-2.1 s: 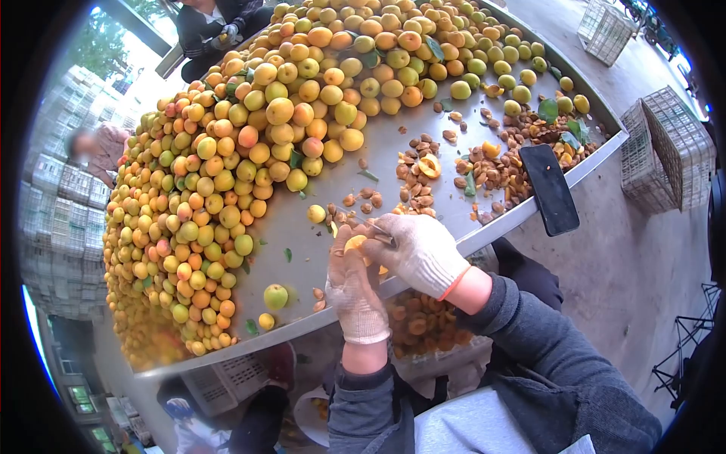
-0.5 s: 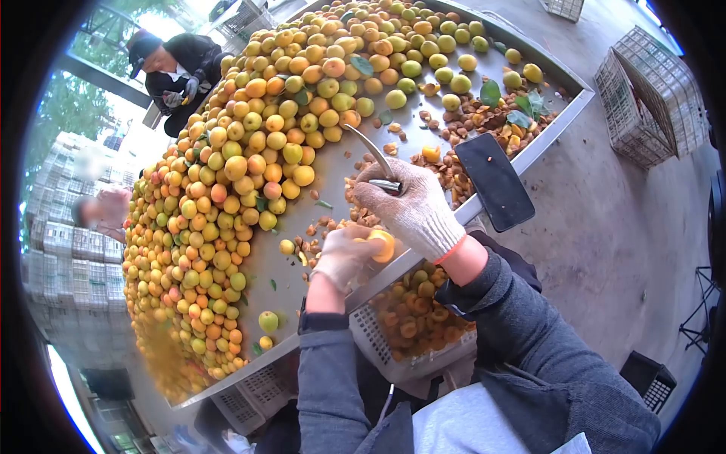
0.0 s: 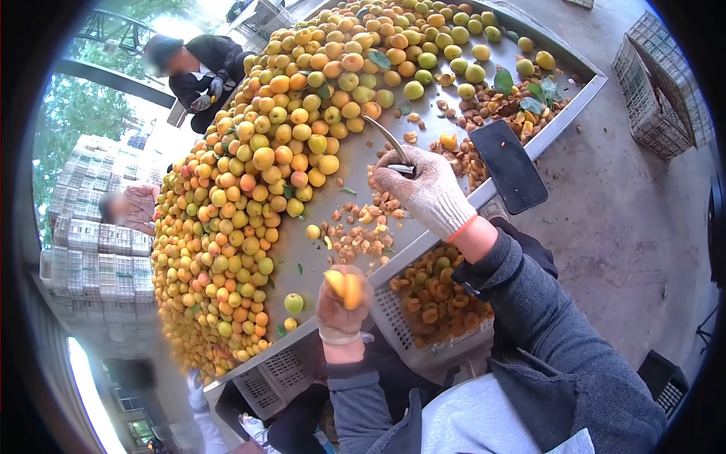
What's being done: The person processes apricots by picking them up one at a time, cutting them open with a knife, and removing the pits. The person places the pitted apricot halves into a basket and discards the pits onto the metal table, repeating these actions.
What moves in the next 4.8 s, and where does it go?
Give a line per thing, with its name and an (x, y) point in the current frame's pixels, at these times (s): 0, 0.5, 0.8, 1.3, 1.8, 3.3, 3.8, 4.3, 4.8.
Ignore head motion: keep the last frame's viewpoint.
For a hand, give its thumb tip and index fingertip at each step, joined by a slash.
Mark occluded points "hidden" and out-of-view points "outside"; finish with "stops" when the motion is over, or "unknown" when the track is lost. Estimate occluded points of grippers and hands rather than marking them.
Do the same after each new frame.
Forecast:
red-handled curved knife: (403, 166) (410, 164) (408, 164) (399, 170) (393, 174) (393, 178) (406, 170) (430, 153) (440, 152)
handful of apricot pits and scraps: (361, 235) (361, 235) (361, 235) (361, 235) (361, 235) (361, 235) (372, 233) (404, 181) (391, 224)
left hand: (323, 292)/(341, 273) (479, 399)/(476, 380) (470, 383)/(463, 369) (466, 372)/(455, 368) (471, 355)/(458, 357) (413, 314)/(401, 286) (363, 253)/(359, 243) (415, 186)/(401, 174) (400, 226)/(389, 219)
right hand: (381, 174)/(382, 173) (381, 177)/(383, 172) (379, 175)/(381, 170) (372, 183)/(375, 180) (369, 188)/(371, 183) (371, 192)/(372, 188) (381, 179)/(381, 173) (404, 159)/(403, 152) (414, 160)/(413, 155)

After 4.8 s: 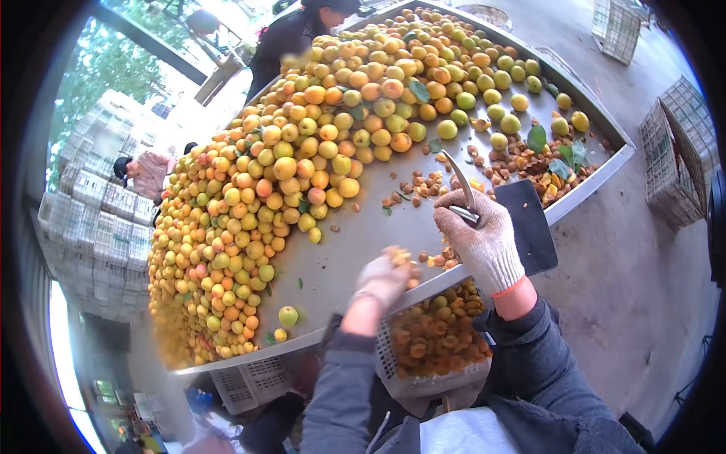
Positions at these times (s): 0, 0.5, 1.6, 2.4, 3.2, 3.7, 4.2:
red-handled curved knife: (467, 211) (403, 234) (250, 262) (265, 251) (271, 284) (274, 267) (273, 245)
left hand: (410, 266)/(399, 255) (411, 297)/(407, 254) (272, 277)/(282, 266) (306, 276)/(300, 262) (294, 307)/(303, 288) (293, 290)/(299, 278) (312, 239)/(328, 244)
right hand: (441, 214)/(441, 209) (386, 246)/(384, 239) (277, 223)/(289, 214) (359, 95)/(366, 111) (336, 201)/(339, 185) (318, 167)/(319, 150) (457, 111)/(451, 104)

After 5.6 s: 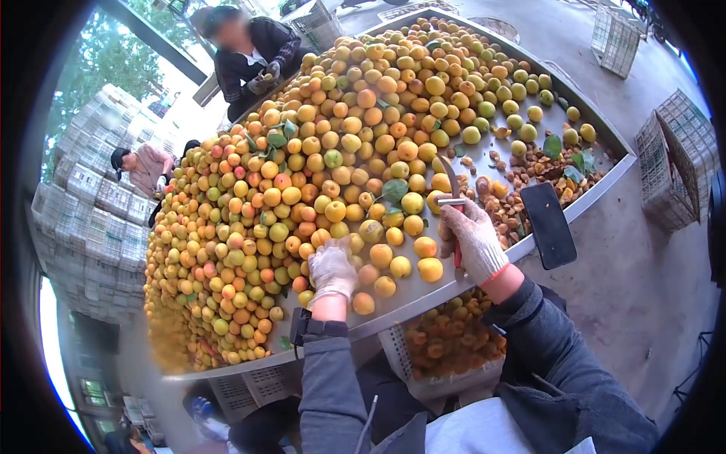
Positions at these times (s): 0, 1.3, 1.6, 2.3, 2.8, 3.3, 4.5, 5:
red-handled curved knife: (454, 202) (562, 158) (551, 160) (546, 160) (549, 163) (564, 164) (550, 168) (546, 169)
handful of green apricots: hidden hidden hidden hidden (372, 239) (436, 141) hidden hidden
yellow-green apricot: hidden hidden hidden hidden hidden hidden (419, 194) (432, 131)
left hand: (350, 263)/(346, 240) (404, 114)/(395, 122) (318, 218)/(319, 212) (365, 216)/(358, 213) (387, 248)/(366, 245) (415, 124)/(422, 118) (429, 181)/(429, 177) (410, 114)/(396, 115)
right hand: (446, 208)/(438, 200) (564, 154)/(549, 148) (551, 154)/(535, 148) (541, 160)/(528, 154) (544, 163)/(531, 158) (561, 162)/(548, 159) (545, 167)/(532, 163) (542, 169)/(529, 165)

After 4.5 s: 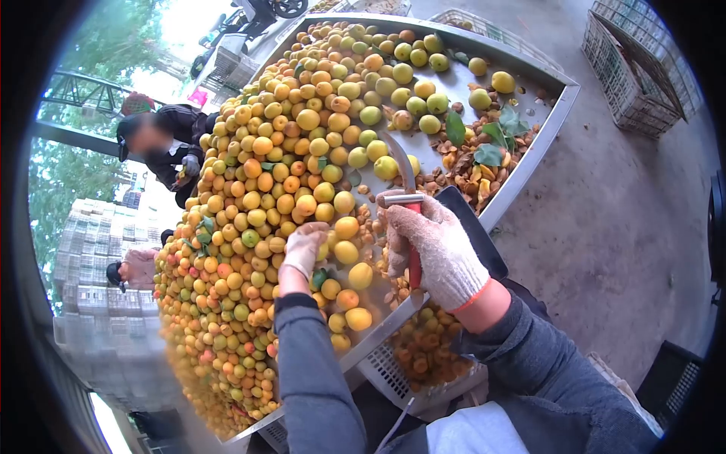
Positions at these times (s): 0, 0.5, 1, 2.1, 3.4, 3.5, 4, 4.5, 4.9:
red-handled curved knife: (408, 201) (401, 206) (387, 215) (370, 220) (329, 281) (331, 283) (343, 265) (314, 314) (304, 345)
orange apricot: (358, 319) (358, 319) (358, 319) (358, 319) (358, 319) (358, 319) (364, 316) (303, 338) (287, 347)
yellow-green apricot: (321, 250) (292, 196) hidden hidden hidden hidden hidden hidden hidden
green apricot: hidden hidden hidden (264, 405) (234, 293) (246, 214) hidden hidden hidden
green leaf: (319, 279) (319, 279) (293, 274) (236, 347) hidden hidden hidden hidden hidden
left hand: (324, 234)/(327, 226) (255, 202)/(257, 196) (319, 283)/(306, 283) (264, 314)/(267, 309) (241, 296)/(215, 276) (221, 260)/(176, 241) (368, 320)/(357, 309) (280, 348)/(288, 325) (262, 356)/(284, 334)
right hand: (392, 211)/(383, 204) (389, 215)/(379, 209) (375, 229)/(366, 221) (359, 227)/(353, 217) (323, 299)/(325, 291) (326, 300)/(328, 292) (331, 270)/(339, 278) (311, 324)/(314, 322) (310, 360)/(308, 346)

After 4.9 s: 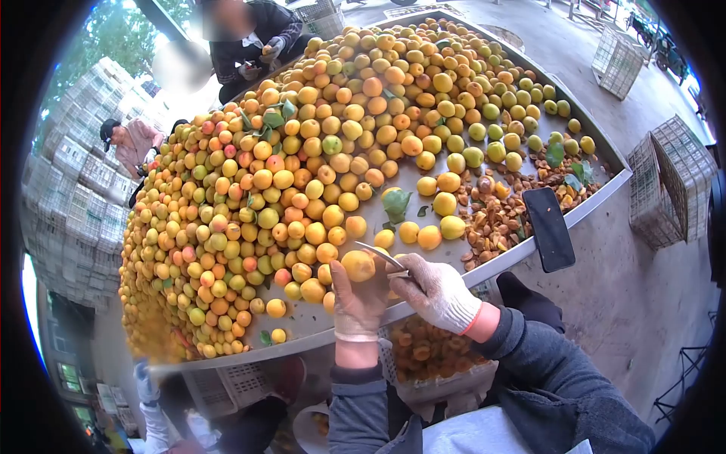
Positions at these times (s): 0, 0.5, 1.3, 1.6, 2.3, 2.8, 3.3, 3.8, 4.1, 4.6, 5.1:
red-handled curved knife: (396, 266) (386, 274) (389, 278) (389, 277) (400, 283) (425, 251) (429, 275) (468, 221) (420, 260) (454, 203) (463, 192)
orange apricot: (358, 266) (366, 266) (374, 278) (371, 269) (370, 269) (397, 274) (357, 272) (397, 279) (397, 274) (397, 266) (371, 257)
left hand: (329, 263)/(370, 247) (339, 263)/(374, 255) (393, 286)/(371, 257) (382, 284)/(364, 250) (387, 288)/(367, 247) (395, 281)/(377, 255) (331, 271)/(362, 256) (382, 269)/(409, 274) (387, 272)/(401, 272) (390, 266)/(401, 267) (378, 256)/(374, 244)
right hand: (396, 285)/(397, 268) (392, 292)/(389, 267) (399, 295)/(397, 279) (392, 289)/(394, 277) (395, 301)/(387, 280) (411, 278)/(407, 254) (422, 299)/(413, 290) (430, 219)/(429, 205) (393, 252)/(389, 239) (423, 205)/(424, 195) (436, 190)/(435, 183)

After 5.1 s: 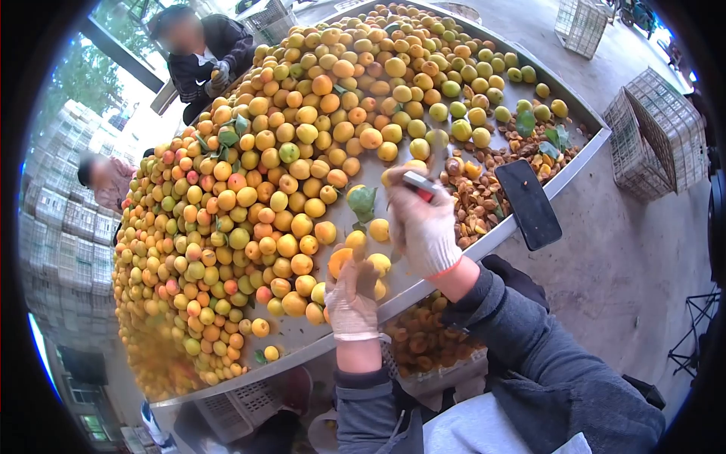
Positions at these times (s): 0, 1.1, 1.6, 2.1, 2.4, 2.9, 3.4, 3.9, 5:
red-handled curved knife: (422, 183) (424, 199) (407, 210) (385, 259) (372, 286) (376, 287) (372, 288) (372, 289) (362, 291)
orange apricot: (341, 263) (387, 319) hidden hidden hidden hidden hidden hidden hidden
yellow apricot: (378, 264) (378, 264) (382, 261) (347, 268) (339, 277) (349, 282) (344, 286) (345, 285) (336, 289)
left hand: (346, 262)/(342, 249) (357, 305)/(365, 287) (384, 272)/(372, 245) (348, 283)/(338, 248) (339, 292)/(333, 260) (374, 292)/(337, 263) (372, 290)/(336, 264) (377, 294)/(334, 264) (361, 294)/(320, 265)
right hand: (392, 186)/(390, 178) (407, 217)/(419, 210) (398, 228)/(400, 225) (382, 273)/(378, 263) (376, 297)/(366, 283) (378, 292)/(367, 283) (368, 297)/(352, 283) (365, 297)/(351, 283) (354, 307)/(348, 300)

